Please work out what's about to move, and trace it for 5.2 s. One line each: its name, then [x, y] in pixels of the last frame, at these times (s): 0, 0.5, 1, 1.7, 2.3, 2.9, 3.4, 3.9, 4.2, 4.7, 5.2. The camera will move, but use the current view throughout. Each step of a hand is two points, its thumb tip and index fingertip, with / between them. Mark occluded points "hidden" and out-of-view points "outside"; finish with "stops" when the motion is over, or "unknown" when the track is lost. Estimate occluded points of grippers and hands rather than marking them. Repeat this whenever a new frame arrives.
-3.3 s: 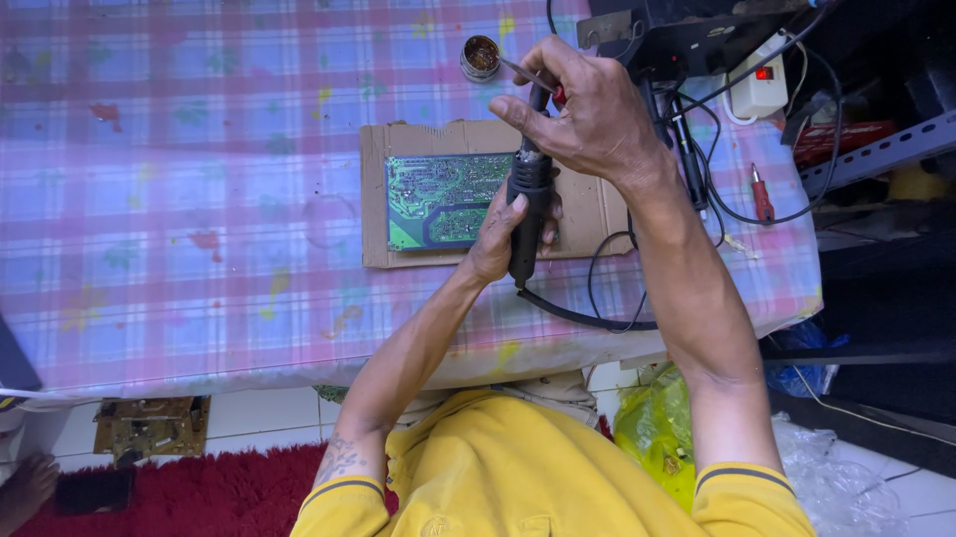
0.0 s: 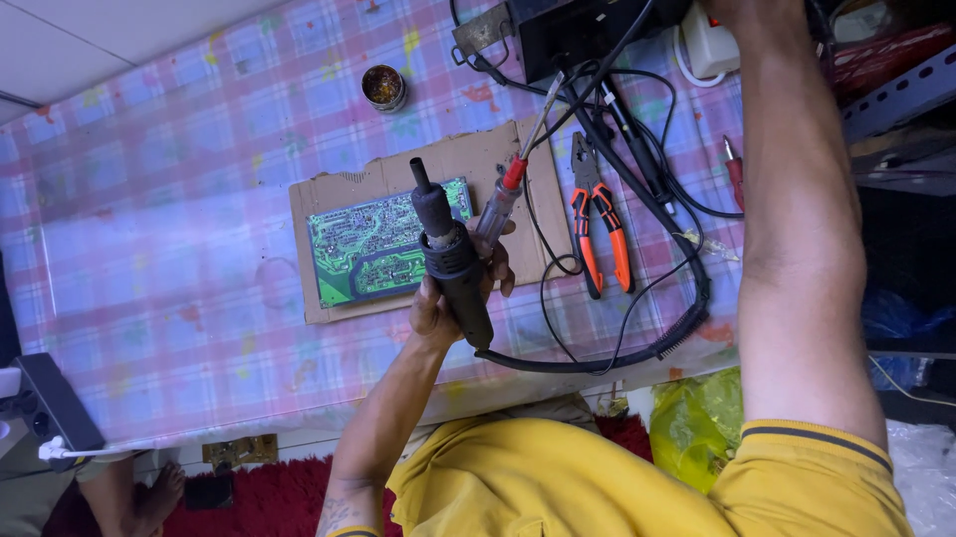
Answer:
black hot air gun handpiece: [453, 261] [399, 250] [352, 283] [376, 323] [349, 344] [335, 350] [347, 340] [338, 335] [333, 325] [309, 244] [312, 233]
clear-handled screwdriver with red collar: [511, 180] [439, 167] [360, 201] [369, 256] [389, 255] [368, 201] [371, 217] [362, 257] [352, 265] [325, 224] [367, 288]
left hand: [419, 293]/[488, 257] [369, 272]/[429, 231] [327, 289]/[375, 261] [351, 346]/[409, 314] [327, 363]/[378, 334] [314, 366]/[368, 347] [324, 360]/[380, 337] [309, 354]/[373, 332] [303, 345]/[371, 324] [287, 246]/[324, 222] [283, 236]/[323, 197]

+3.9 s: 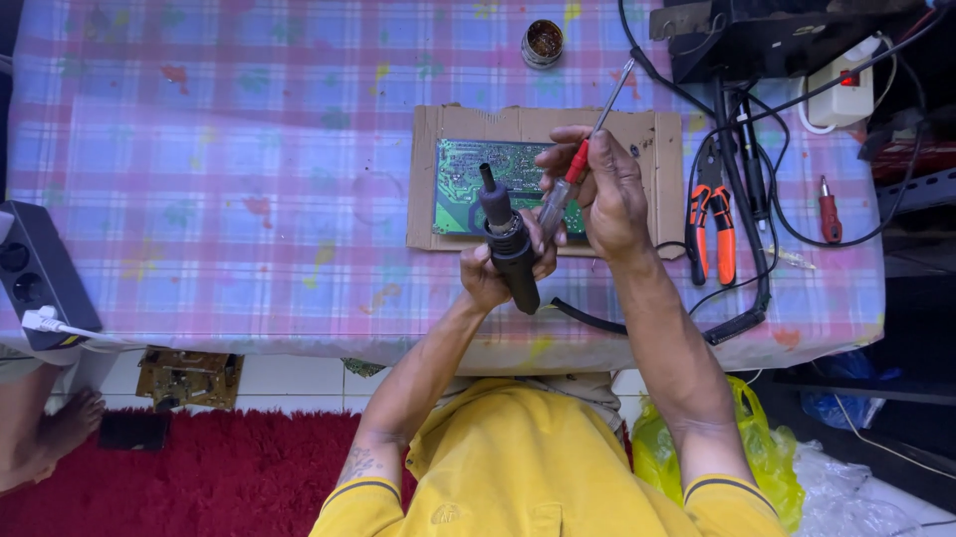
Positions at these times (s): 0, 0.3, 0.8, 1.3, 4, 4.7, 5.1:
black hot air gun handpiece: [509, 242] [513, 229] [494, 147] [486, 140] [500, 156] [494, 149] [493, 146]
clear-handled screwdriver with red collar: [575, 167] [563, 172] [640, 106] [592, 193] [528, 157] [526, 160] [588, 108]
left hand: [479, 252]/[539, 248] [482, 240]/[546, 238] [468, 143]/[520, 129] [458, 134]/[511, 108] [528, 163]/[523, 129] [532, 164]/[524, 132] [462, 139]/[511, 113]
right hand: [601, 137]/[557, 131] [578, 145]/[549, 153] [641, 125]/[627, 77] [594, 215]/[593, 182] [576, 458]/[649, 521] [539, 208]/[547, 175] [628, 155]/[643, 138]

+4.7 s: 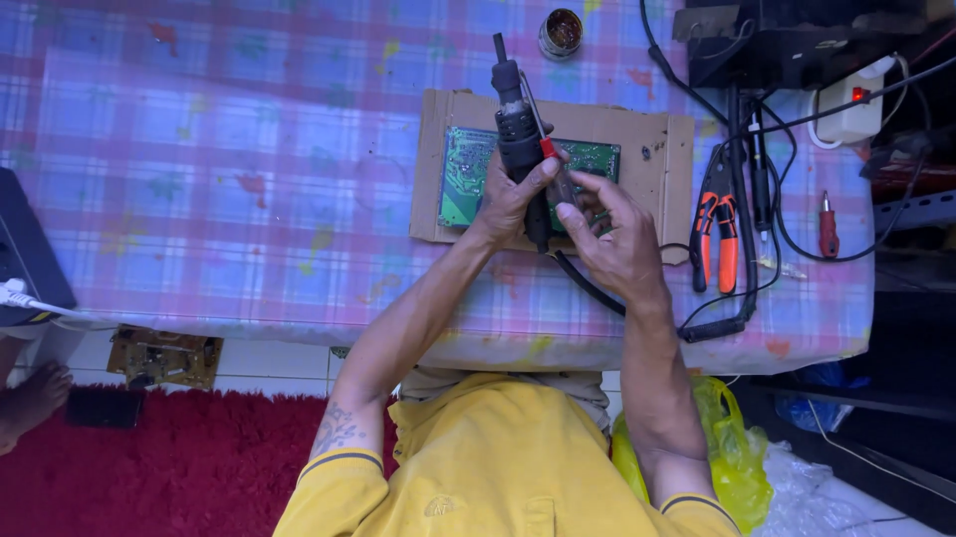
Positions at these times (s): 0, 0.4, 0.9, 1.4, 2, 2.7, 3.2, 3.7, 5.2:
clear-handled screwdriver with red collar: [551, 157] [624, 108] [594, 139] [567, 129] [567, 131] [569, 130] [561, 125] [551, 120] [559, 135]
left hand: [557, 161]/[550, 126] [484, 129]/[536, 105] [493, 136]/[541, 120] [490, 133]/[538, 115] [489, 135]/[533, 117] [492, 138]/[539, 122] [490, 138]/[538, 123] [485, 138]/[534, 120] [484, 139]/[529, 123]
right hand: [562, 207]/[573, 174] [662, 161]/[676, 144] [660, 127]/[659, 118] [582, 121]/[614, 100] [596, 138]/[610, 119] [576, 117]/[640, 98] [571, 99]/[608, 79] [624, 47]/[619, 33] [635, 137]/[602, 105]

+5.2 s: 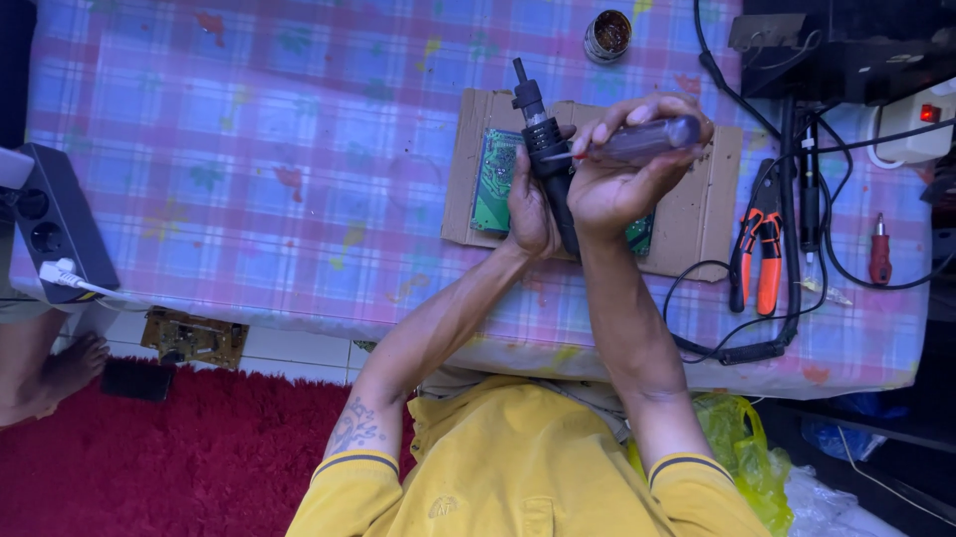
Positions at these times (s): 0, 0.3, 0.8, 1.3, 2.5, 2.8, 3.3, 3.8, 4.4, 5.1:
clear-handled screwdriver with red collar: [605, 151] [622, 163] [616, 167] [625, 151] [614, 167] [629, 153] [616, 156] stops
left hand: [520, 145]/[568, 131] [532, 151]/[567, 126] [530, 155]/[566, 130] [528, 150]/[567, 125] [532, 150]/[574, 135] [540, 156]/[577, 136] [535, 154]/[572, 128] stops
right hand: [687, 158]/[652, 121] [714, 163]/[645, 132] [706, 169]/[654, 133] [714, 180]/[669, 125] [704, 192]/[648, 133] [713, 156]/[637, 134] [691, 172]/[651, 129] [697, 154]/[620, 136] [687, 172]/[650, 123] [686, 174]/[656, 126]

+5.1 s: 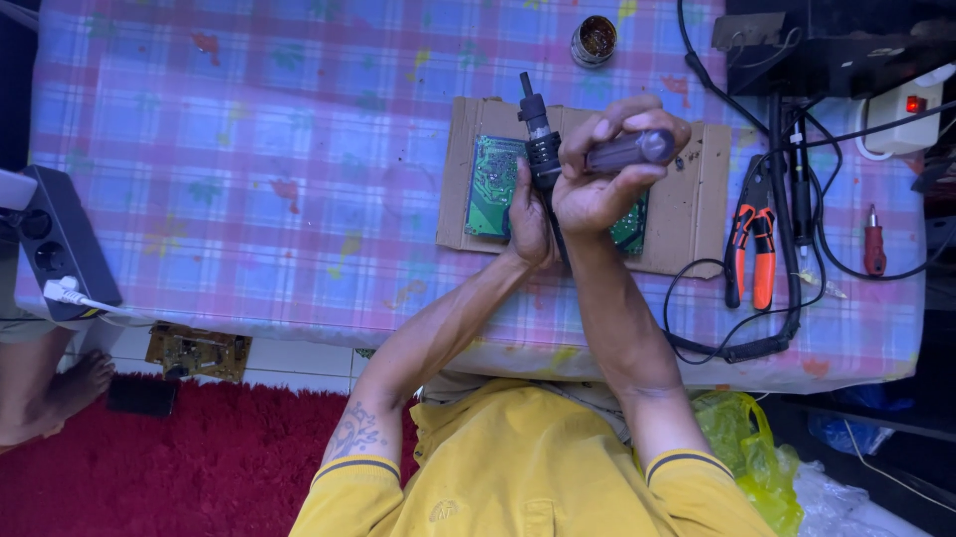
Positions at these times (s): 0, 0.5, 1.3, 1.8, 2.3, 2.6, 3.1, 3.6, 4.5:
clear-handled screwdriver with red collar: [600, 158] [611, 151] [610, 157] [617, 153] [627, 151] [613, 157] [623, 150] [640, 163] [632, 165]
left hand: [521, 157]/[565, 136] [526, 157]/[566, 134] [522, 157]/[565, 139] [524, 157]/[568, 135] [528, 159]/[567, 134] [529, 160]/[566, 137] [526, 164]/[570, 143] [534, 162]/[571, 141] [517, 174]/[573, 157]
right hand: [670, 172]/[639, 127] [685, 159]/[616, 132] [693, 152]/[629, 122] [681, 164]/[674, 118] [688, 167]/[626, 130] [687, 162]/[636, 125] [705, 145]/[674, 71] [727, 179]/[706, 118] [713, 186]/[683, 132]

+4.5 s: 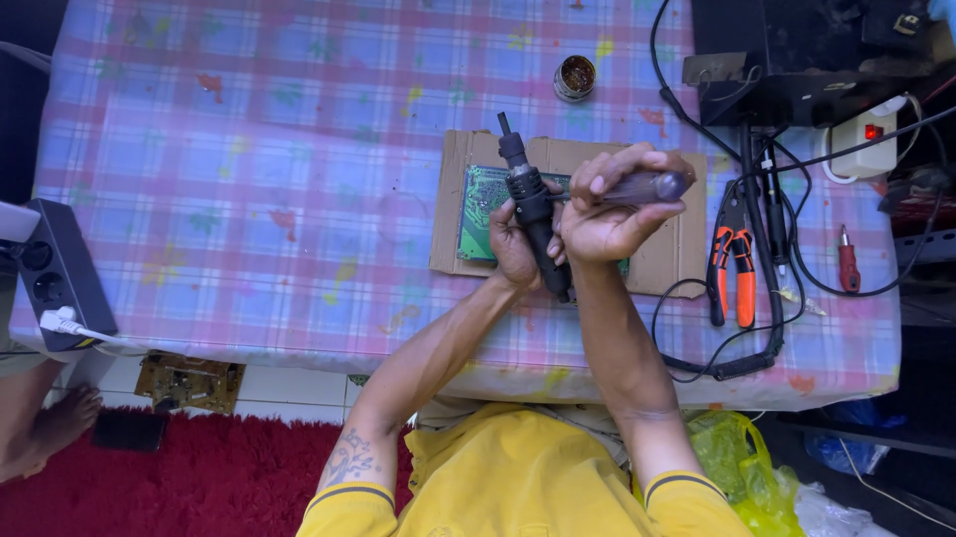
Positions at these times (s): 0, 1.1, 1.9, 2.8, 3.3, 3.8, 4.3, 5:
clear-handled screwdriver with red collar: [612, 191] [601, 191] [586, 183] [582, 198] [577, 190] [593, 165] [588, 164] [586, 169]
left hand: [506, 201]/[558, 184] [512, 198]/[556, 181] [500, 192]/[550, 180] [510, 201]/[553, 187] [504, 194]/[543, 178] stops
right hand: [687, 209]/[657, 161] [668, 204]/[623, 173] [651, 177]/[658, 123] [663, 184]/[634, 209] [654, 155]/[627, 191] [628, 167]/[637, 144] [628, 166]/[614, 153] [593, 151]/[601, 107]

